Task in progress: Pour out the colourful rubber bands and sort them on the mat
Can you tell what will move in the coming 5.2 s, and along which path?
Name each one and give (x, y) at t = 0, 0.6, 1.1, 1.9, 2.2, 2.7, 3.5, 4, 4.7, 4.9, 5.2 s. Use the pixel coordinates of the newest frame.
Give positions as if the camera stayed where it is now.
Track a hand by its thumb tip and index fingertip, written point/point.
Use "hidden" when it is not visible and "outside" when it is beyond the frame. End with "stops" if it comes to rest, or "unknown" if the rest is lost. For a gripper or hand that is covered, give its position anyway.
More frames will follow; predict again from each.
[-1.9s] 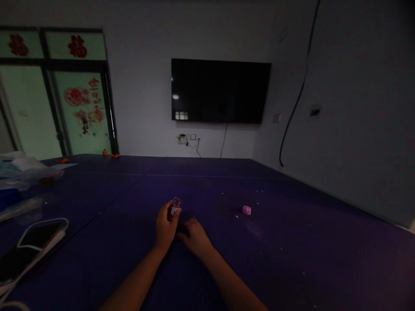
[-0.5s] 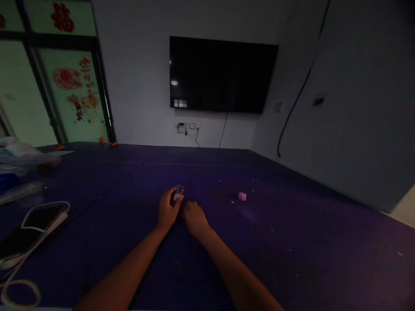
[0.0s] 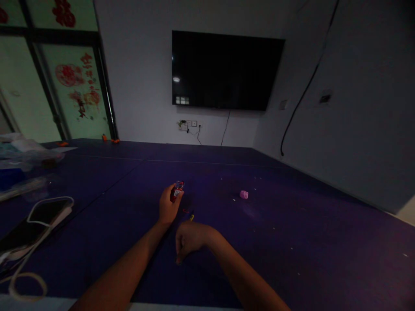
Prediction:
clear bottle of colourful rubber bands: (177, 190) (175, 189) (178, 191) (180, 192) (180, 192) (182, 193) (194, 203) (192, 199) (192, 202) (193, 202) (193, 197)
small bunch of colourful rubber bands: (191, 217) (193, 218) (189, 217) (188, 215) (188, 213) (192, 208) (198, 200) (197, 195) stops
left hand: (181, 192)/(177, 185) (179, 191)/(174, 185) (182, 192)/(178, 186) (183, 193)/(180, 187) (184, 194)/(180, 187) (186, 195)/(182, 187) (196, 207)/(198, 198) (194, 204)/(195, 193) (195, 206)/(196, 195) (195, 207)/(196, 195) (194, 203)/(193, 192)
right hand: (179, 268)/(178, 262) (196, 217)/(194, 215) (193, 219)/(191, 216) (186, 221)/(186, 212) (186, 217)/(187, 213) (190, 213)/(190, 212) (198, 198)/(195, 201) (203, 187)/(195, 193) (202, 193)/(192, 188) (205, 192)/(193, 193) (227, 185)/(220, 183)

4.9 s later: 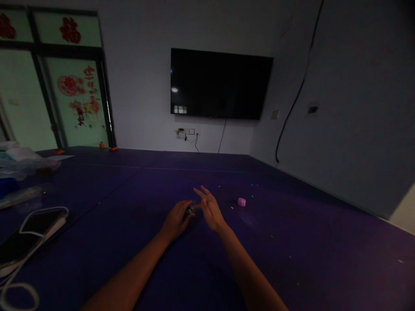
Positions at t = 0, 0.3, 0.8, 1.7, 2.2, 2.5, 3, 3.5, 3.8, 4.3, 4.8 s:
clear bottle of colourful rubber bands: (190, 210) (190, 206) (191, 206) (192, 212) (192, 214) (191, 212) (190, 212) (193, 214) (196, 215) (236, 188) (260, 199)
pink lid with loop: (241, 202) (241, 202) (239, 200) (199, 205) (200, 206) (199, 206) (197, 206) (200, 209) (203, 208) (248, 186) (265, 188)
right hand: (202, 200)/(190, 201) (224, 192)/(217, 191) (238, 199)/(236, 195) (200, 207)/(198, 198) (203, 203)/(202, 197) (204, 203)/(204, 192) (205, 204)/(205, 193) (196, 215)/(195, 211) (197, 208)/(201, 217) (244, 184)/(247, 181) (261, 188)/(265, 183)

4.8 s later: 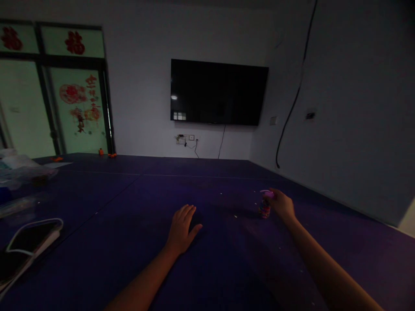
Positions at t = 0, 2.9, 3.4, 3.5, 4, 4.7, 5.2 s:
clear bottle of colourful rubber bands: (265, 207) (264, 204) (264, 204) (264, 204) (264, 204) (264, 204) (247, 206)
pink lid with loop: (269, 195) (266, 191) (266, 191) (266, 191) (266, 191) (266, 191) (249, 193)
right hand: (265, 195)/(268, 190) (209, 265)/(198, 246) (225, 237)/(212, 230) (229, 238)/(214, 232) (231, 228)/(222, 228) (262, 203)/(261, 191) (249, 199)/(257, 196)

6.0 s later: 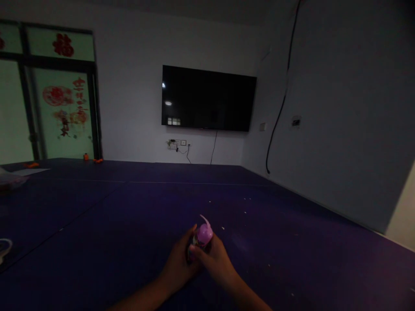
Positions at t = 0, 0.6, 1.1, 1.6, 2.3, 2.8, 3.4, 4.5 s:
clear bottle of colourful rubber bands: (195, 245) (198, 250) (196, 245) (198, 248) (184, 222) (168, 209) (169, 211) (179, 216)
pink lid with loop: (205, 233) (214, 234) (210, 230) (213, 233) (239, 217) (241, 220) (243, 224) (243, 224)
left hand: (203, 259)/(198, 229) (198, 269)/(202, 256) (194, 263)/(198, 252) (193, 264)/(199, 252) (186, 234)/(183, 222) (173, 215)/(167, 209) (167, 217)/(166, 209) (168, 221)/(179, 204)
right hand: (194, 243)/(196, 231) (209, 234)/(205, 234) (215, 224)/(211, 219) (213, 227)/(207, 223) (236, 218)/(235, 210) (235, 223)/(233, 214) (182, 216)/(180, 212) (181, 228)/(181, 216)

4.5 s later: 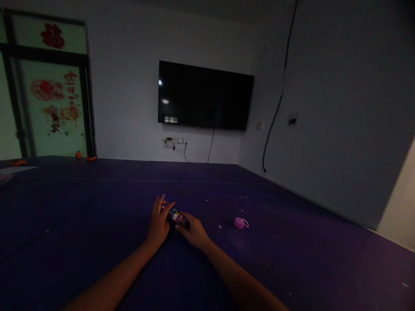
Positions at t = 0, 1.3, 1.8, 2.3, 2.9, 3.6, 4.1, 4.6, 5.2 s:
clear bottle of colourful rubber bands: (174, 215) (167, 208) stops
left hand: (162, 220)/(174, 203) (172, 209)/(171, 210) (174, 211)/(173, 210) (174, 210)/(174, 210) (173, 211)/(174, 210) (177, 212)/(176, 211) (173, 211)/(173, 210) stops
right hand: (176, 227)/(176, 215) (170, 228)/(180, 208) (180, 232)/(178, 222) (179, 238)/(178, 215) (179, 237)/(177, 218) (178, 238)/(177, 218) (180, 235)/(177, 220) (185, 228)/(180, 231) (184, 230)/(180, 226)

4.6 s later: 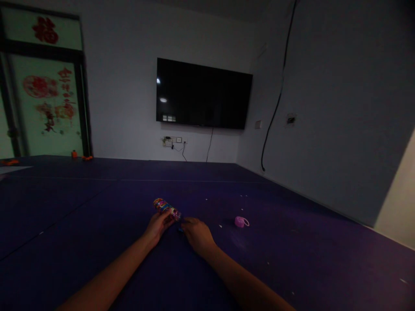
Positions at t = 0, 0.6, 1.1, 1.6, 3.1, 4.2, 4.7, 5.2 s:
right hand: (185, 228)/(179, 231) (184, 230)/(179, 226) (180, 235)/(176, 216) (179, 236)/(176, 217) (183, 232)/(177, 218) (180, 235)/(176, 220) (182, 232)/(179, 226) (180, 235)/(176, 217)

